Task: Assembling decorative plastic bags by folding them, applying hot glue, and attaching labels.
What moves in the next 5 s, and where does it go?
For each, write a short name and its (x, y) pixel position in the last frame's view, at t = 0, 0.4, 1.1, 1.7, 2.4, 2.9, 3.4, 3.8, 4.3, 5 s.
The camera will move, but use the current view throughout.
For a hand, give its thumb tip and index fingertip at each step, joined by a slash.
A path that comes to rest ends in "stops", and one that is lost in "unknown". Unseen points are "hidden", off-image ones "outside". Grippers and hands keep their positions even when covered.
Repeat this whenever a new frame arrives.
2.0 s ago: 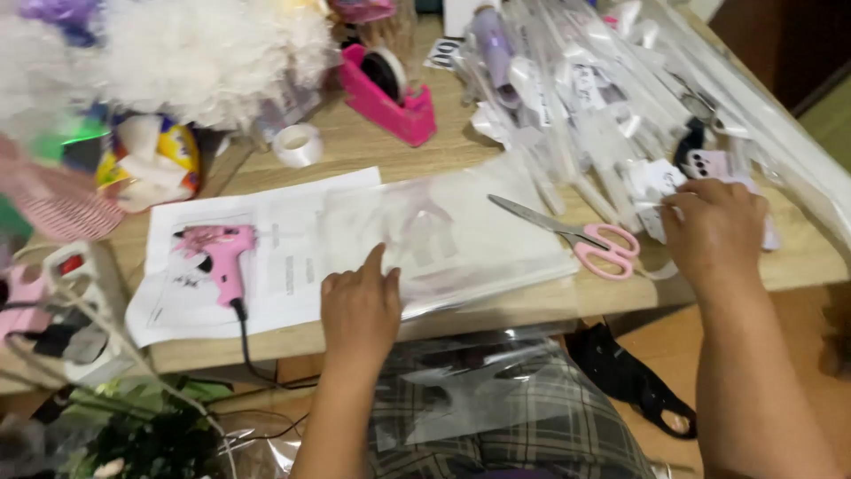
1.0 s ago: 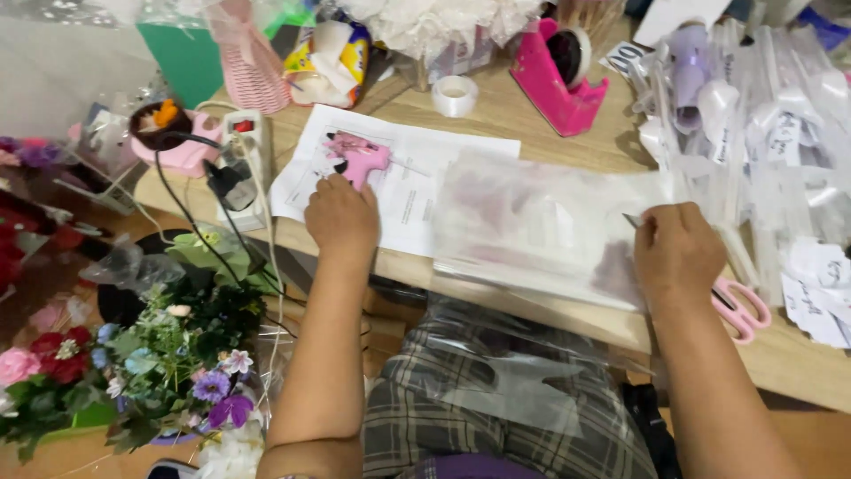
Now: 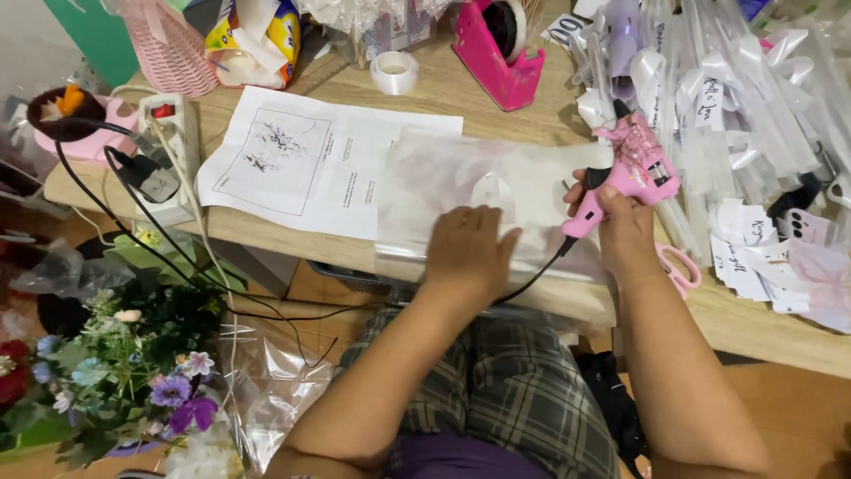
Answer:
pink hot glue gun: (630, 166) (697, 166) (531, 196) (523, 196) (548, 199) (553, 199) (599, 181) (605, 203) (572, 183) (292, 128)
left hand: (517, 236)/(496, 216) (462, 240)/(448, 217) (456, 241)/(442, 216) (456, 242)/(442, 213) (458, 245)/(446, 215) (458, 244)/(446, 215) (455, 242)/(446, 213) (509, 264)/(499, 252) (555, 251)/(532, 242) (295, 179)/(279, 184)
right hand: (605, 193)/(579, 176) (644, 180)/(642, 149) (512, 227)/(529, 228) (507, 224)/(524, 216) (526, 229)/(515, 202) (536, 225)/(545, 209) (553, 205)/(564, 198) (584, 208)/(573, 206) (552, 256)/(542, 217) (555, 254)/(545, 196)

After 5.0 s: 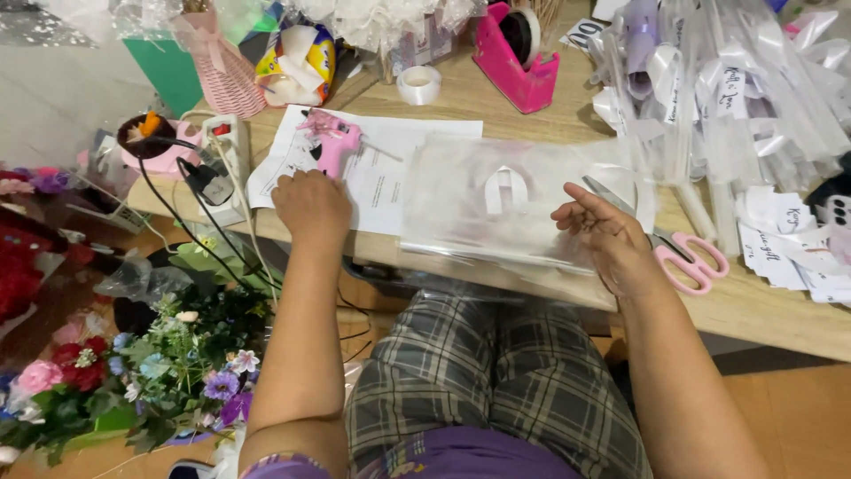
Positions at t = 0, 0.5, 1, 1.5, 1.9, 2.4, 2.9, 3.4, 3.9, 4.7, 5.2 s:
pink hot glue gun: (332, 137) (337, 154) stops
white ribbon strip: hidden hidden (662, 210) (636, 219) (555, 316) (553, 299) (523, 338) (524, 169) (509, 177) stops
left hand: (335, 182)/(321, 187) (454, 211)/(447, 176) (462, 204)/(459, 170) (500, 215)/(518, 255) (520, 289)/(543, 273) (478, 291)/(458, 286) (456, 318)/(464, 326) (504, 198)/(498, 198) (496, 200)/(494, 196) stops
right hand: (581, 244)/(570, 188) (613, 228)/(614, 196) (655, 218)/(645, 205) (668, 213)/(664, 214) (582, 336)/(575, 332) (625, 318)/(652, 324) (598, 364)/(593, 365) (543, 202)/(548, 201) (527, 196)/(534, 198) (529, 219)/(532, 214) (544, 214)/(522, 206)

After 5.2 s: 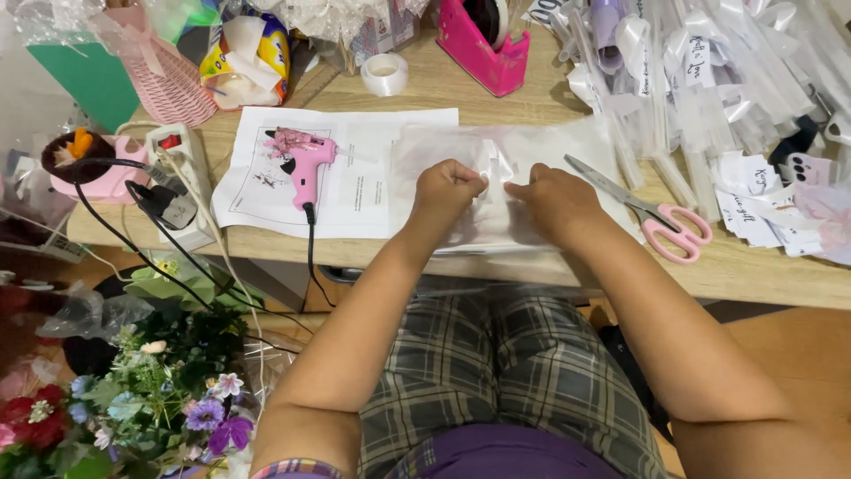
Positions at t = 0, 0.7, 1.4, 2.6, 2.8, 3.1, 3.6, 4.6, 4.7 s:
left hand: (481, 186)/(479, 184) (485, 183)/(482, 181) (465, 173)/(468, 167) (500, 212)/(479, 189) (517, 217)/(486, 193) (521, 217)/(485, 194) (521, 217)/(482, 193) (463, 211)/(485, 197) (462, 213)/(486, 198)
right hand: (534, 198)/(510, 192) (496, 180)/(501, 156) (495, 187)/(495, 173) (521, 206)/(516, 200) (520, 215)/(520, 184) (524, 216)/(514, 190) (526, 213)/(520, 201) (529, 191)/(510, 183) (527, 185)/(509, 183)

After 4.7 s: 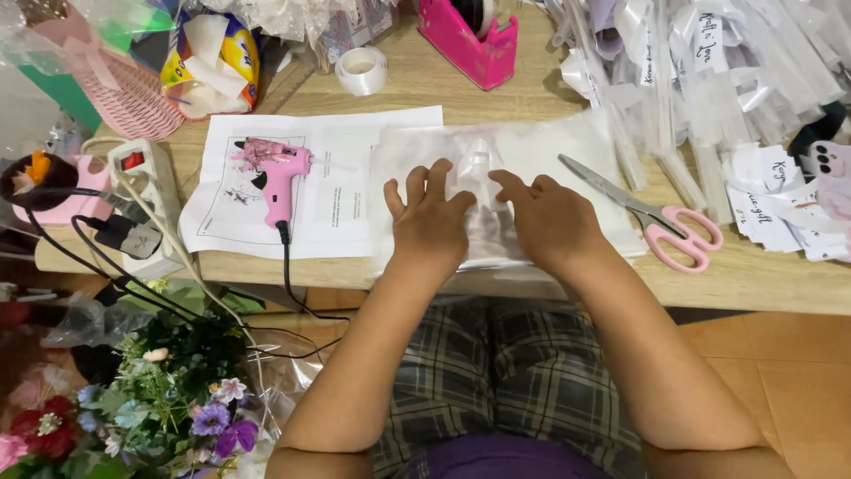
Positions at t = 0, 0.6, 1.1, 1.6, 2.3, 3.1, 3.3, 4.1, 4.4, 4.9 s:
white @flowdie.gift paper label: hidden hidden hidden hidden (759, 199) (769, 203) (766, 203) (651, 187) (520, 200) (498, 195)
left hand: (444, 226)/(471, 207) (442, 216)/(468, 203) (439, 219)/(469, 186) (448, 208)/(463, 188) (448, 202)/(444, 172) (451, 205)/(450, 172) (450, 205)/(449, 172) (454, 200)/(463, 186) (464, 203)/(468, 205) (463, 200)/(458, 210)
right hand: (512, 194)/(494, 190) (516, 198)/(493, 184) (526, 188)/(496, 157) (566, 168)/(561, 144) (769, 244)/(767, 224) (774, 220)/(789, 182) (763, 224)/(789, 184) (698, 210)/(714, 197) (558, 209)/(562, 205) (527, 186)/(533, 143)

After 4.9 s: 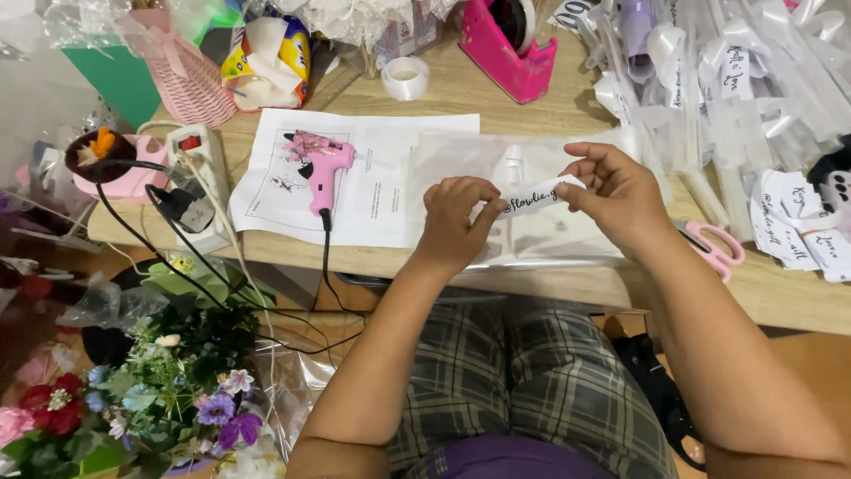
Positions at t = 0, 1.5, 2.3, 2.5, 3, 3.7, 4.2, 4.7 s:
pink tape dispenser: (507, 52) (507, 52) (507, 52) (506, 47) (504, 49) (498, 50) (494, 61) (489, 66)
left hand: (501, 201)/(495, 210) (517, 223)/(504, 203) (545, 232)/(523, 201) (543, 237)/(523, 203) stops
right hand: (561, 192)/(570, 153) (560, 221)/(541, 214) (558, 38)/(559, 40) (547, 26)/(555, 42) (548, 38)/(548, 42) (552, 40)/(560, 44) (556, 45)/(561, 46) (552, 56)/(551, 61)

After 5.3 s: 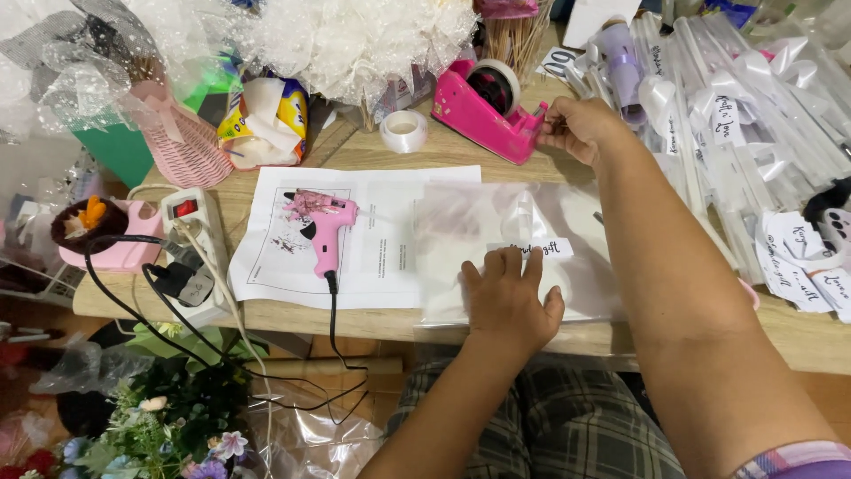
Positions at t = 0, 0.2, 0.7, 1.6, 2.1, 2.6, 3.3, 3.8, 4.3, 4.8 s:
piece of clear tape: (547, 122) (543, 122) (543, 160) (566, 247) (566, 252) (568, 251) hidden hidden hidden hidden
left hand: (552, 292)/(535, 253) (552, 290)/(534, 252) (552, 290)/(532, 254) (551, 295)/(533, 260) (554, 295)/(533, 260) (530, 290)/(509, 264) (517, 295)/(500, 266) (508, 291)/(498, 263) stops
right hand: (549, 113)/(549, 116) (547, 113)/(546, 116) (551, 159)/(549, 161) (566, 246)/(576, 254) (576, 255)/(592, 238) (579, 255)/(574, 245) (593, 161)/(585, 136) (539, 101)/(539, 110) (534, 107)/(536, 110) (539, 95)/(555, 92)

